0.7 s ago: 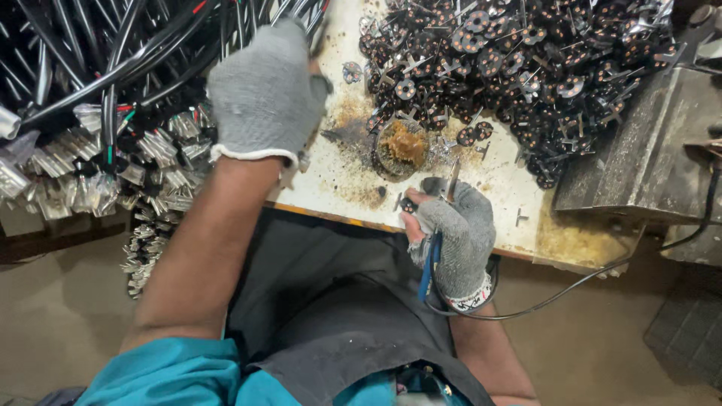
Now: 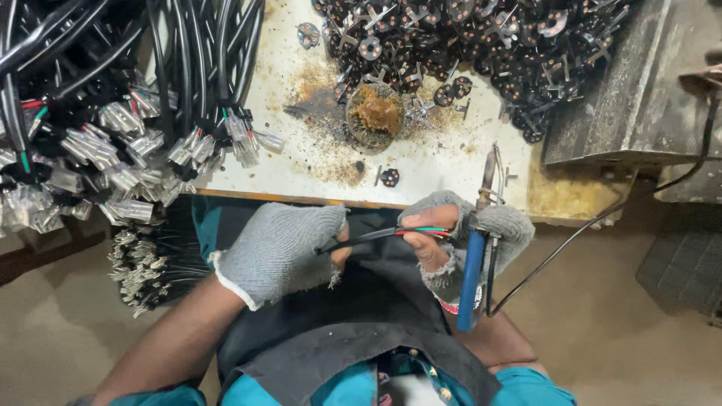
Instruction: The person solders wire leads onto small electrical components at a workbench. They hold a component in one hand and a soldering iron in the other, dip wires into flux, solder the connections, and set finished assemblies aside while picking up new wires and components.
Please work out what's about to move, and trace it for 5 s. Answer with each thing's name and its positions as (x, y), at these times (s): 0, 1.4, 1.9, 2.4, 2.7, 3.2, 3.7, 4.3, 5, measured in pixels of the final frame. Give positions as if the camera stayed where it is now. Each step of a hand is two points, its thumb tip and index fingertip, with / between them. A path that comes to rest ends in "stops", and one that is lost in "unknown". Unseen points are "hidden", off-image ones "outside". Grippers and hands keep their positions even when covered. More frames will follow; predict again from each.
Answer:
blue-handled soldering iron: (477, 239) (442, 240) (465, 213) (460, 209) (458, 211) (443, 204) (432, 208) (448, 224) (440, 256)
black cable with colored wire leads: (361, 238) (379, 262) (364, 215) (357, 211) (357, 214) (319, 140) (322, 141) (356, 196) (363, 205)
left hand: (342, 262)/(332, 242) (372, 287)/(371, 262) (378, 227)/(377, 213) (375, 223)/(374, 207) (378, 223)/(369, 212) (349, 141)/(333, 139) (354, 143)/(336, 137) (369, 205)/(367, 195) (372, 208)/(363, 200)
right hand: (408, 234)/(415, 221) (397, 249)/(409, 231) (403, 211)/(409, 204) (398, 212)/(406, 203) (395, 210)/(415, 196) (406, 179)/(409, 179) (393, 200)/(397, 179) (417, 242)/(437, 185) (411, 242)/(414, 227)

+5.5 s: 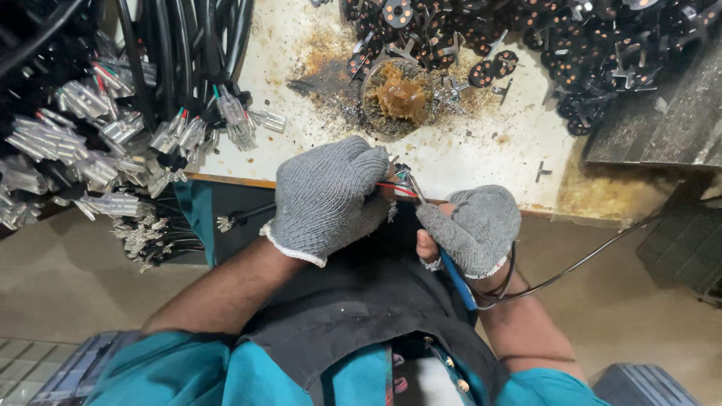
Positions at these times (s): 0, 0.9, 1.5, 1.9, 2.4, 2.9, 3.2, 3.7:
blue-handled soldering iron: (446, 255) (447, 253) (443, 249) (485, 205) (468, 191) (472, 184) (473, 182) (480, 199)
black cable with colored wire leads: (378, 185) (379, 185) (379, 182) (378, 175) (382, 183) (386, 178) (389, 172) (385, 187)
left hand: (388, 194)/(380, 178) (388, 193)/(381, 179) (387, 193)/(381, 176) (389, 185)/(384, 171) (389, 193)/(375, 175) (389, 191)/(376, 171) (390, 185)/(384, 171) (372, 201)/(385, 187)
right hand: (416, 228)/(414, 216) (420, 223)/(427, 220) (420, 231)/(423, 224) (452, 206)/(471, 166) (421, 183)/(429, 169) (405, 183)/(410, 175) (408, 179)/(414, 170) (407, 197)/(436, 179)

